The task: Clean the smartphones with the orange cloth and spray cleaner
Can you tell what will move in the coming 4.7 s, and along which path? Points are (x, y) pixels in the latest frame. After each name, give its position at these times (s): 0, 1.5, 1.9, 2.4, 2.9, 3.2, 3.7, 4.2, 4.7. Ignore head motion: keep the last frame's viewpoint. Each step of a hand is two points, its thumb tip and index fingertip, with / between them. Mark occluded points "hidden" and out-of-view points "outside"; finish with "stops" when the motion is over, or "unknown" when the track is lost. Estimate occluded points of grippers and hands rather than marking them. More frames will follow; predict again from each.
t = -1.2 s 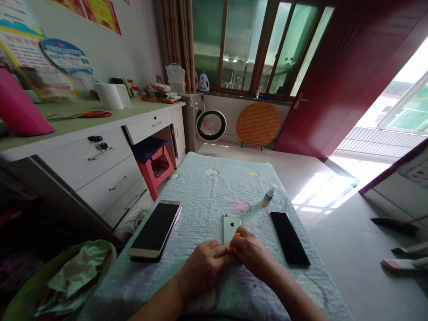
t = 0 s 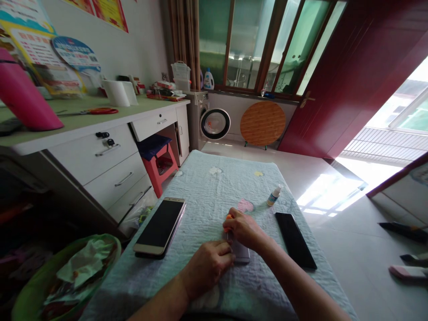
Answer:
orange cloth: (229, 222) (232, 209) (241, 212) (229, 213) (231, 222) (229, 214) (227, 223) (231, 210) (243, 213)
left hand: (234, 260)/(235, 265) (237, 264)/(238, 258) (238, 264)/(241, 256) (240, 264)/(241, 252) stops
right hand: (227, 228)/(227, 233) (232, 211)/(230, 215) (242, 210)/(240, 215) (229, 212)/(227, 216) (233, 221)/(229, 225) (230, 212)/(227, 216) (229, 221)/(225, 225) (231, 210)/(228, 214) (245, 212)/(242, 216)

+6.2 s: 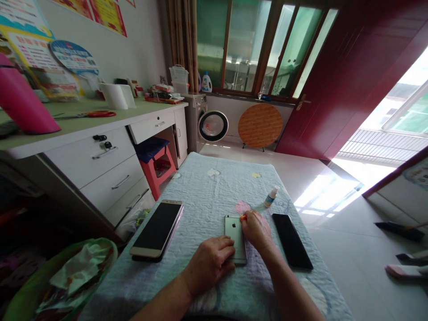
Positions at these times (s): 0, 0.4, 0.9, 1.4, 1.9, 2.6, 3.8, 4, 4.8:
orange cloth: (243, 218) (246, 239) (245, 231) (244, 234) (244, 228) (246, 242) (241, 248) (234, 234) (228, 230)
right hand: (245, 216)/(243, 221) (248, 239)/(246, 244) (246, 229)/(245, 235) (246, 233)/(245, 239) (245, 226)/(244, 231) (247, 242)/(246, 246) (246, 248)/(241, 253) (237, 231)/(234, 237) (229, 226)/(229, 231)

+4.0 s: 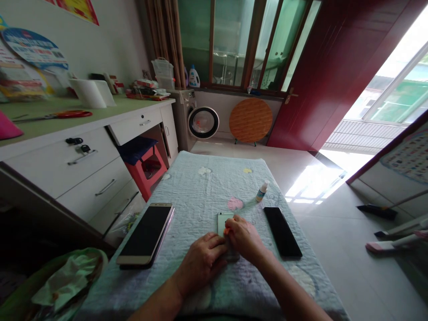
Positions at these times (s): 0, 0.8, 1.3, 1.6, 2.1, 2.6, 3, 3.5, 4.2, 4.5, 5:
orange cloth: (227, 231) (221, 228) (226, 230) (225, 234) (222, 211) (236, 218) (241, 249) (239, 258) (227, 255) (240, 258) (224, 259)
left hand: (229, 261)/(232, 252) (230, 262)/(233, 252) (230, 262)/(233, 252) (230, 262)/(232, 257) (226, 261)/(232, 256) (226, 260)/(230, 258) (225, 260)/(230, 255) (220, 247)/(228, 245) (217, 249)/(228, 246) (214, 249)/(228, 246) (217, 252)/(228, 247)
right hand: (229, 228)/(228, 234) (222, 224)/(222, 229) (227, 226)/(227, 230) (225, 232)/(225, 238) (222, 209)/(222, 214) (237, 215)/(237, 219) (244, 248)/(241, 253) (243, 259)/(237, 264) (227, 259)/(226, 265) (242, 267)/(238, 271) (224, 262)/(220, 265)

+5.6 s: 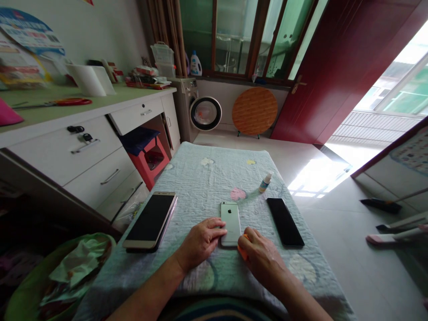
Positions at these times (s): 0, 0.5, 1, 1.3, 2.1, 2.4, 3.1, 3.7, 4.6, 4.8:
orange cloth: (242, 244) (228, 245) (239, 215) (239, 205) (242, 245) (231, 220) (225, 223) (237, 218) (245, 205) (246, 205)
left hand: (217, 237)/(230, 233) (221, 240)/(230, 234) (226, 249)/(230, 233) (225, 249)/(229, 234) (227, 247)/(230, 239) (227, 247)/(228, 249) (226, 247)/(227, 247) (224, 246)/(226, 249) (246, 250)/(231, 213) (245, 247)/(232, 213)
right hand: (244, 245)/(242, 252) (228, 244)/(225, 247) (238, 214)/(235, 216) (240, 201)/(239, 207) (244, 245)/(241, 251) (231, 218)/(228, 222) (225, 220)/(222, 225) (238, 217)/(235, 221) (248, 209)/(244, 196) (247, 210)/(243, 198)

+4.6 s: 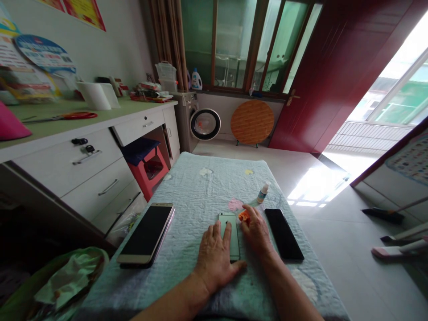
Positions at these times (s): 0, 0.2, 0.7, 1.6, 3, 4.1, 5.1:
orange cloth: (243, 217) (243, 216) (246, 215) (245, 245) (252, 233) (247, 228) (226, 221)
left hand: (244, 264)/(229, 225) (243, 262)/(230, 225) (231, 261)/(218, 228) (213, 237)/(217, 225) (229, 236)/(224, 222) (228, 266)/(219, 229) (231, 265)/(221, 228)
right hand: (246, 221)/(242, 207) (245, 221)/(240, 209) (247, 220)/(244, 206) (242, 243)/(240, 244) (247, 228)/(248, 227) (243, 227)/(244, 224) (226, 220)/(224, 225)

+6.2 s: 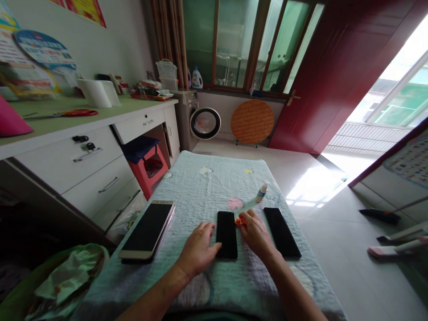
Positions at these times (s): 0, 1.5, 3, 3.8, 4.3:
silver iPhone with black screen: (227, 235) (228, 229) (279, 227) (282, 229) (282, 229)
left hand: (218, 243)/(218, 229) (228, 227)/(227, 230) (215, 238)/(219, 238) stops
right hand: (243, 222)/(239, 224) (223, 244)/(234, 225) (277, 232)/(287, 224) (257, 224)/(259, 213) (242, 226)/(235, 223)

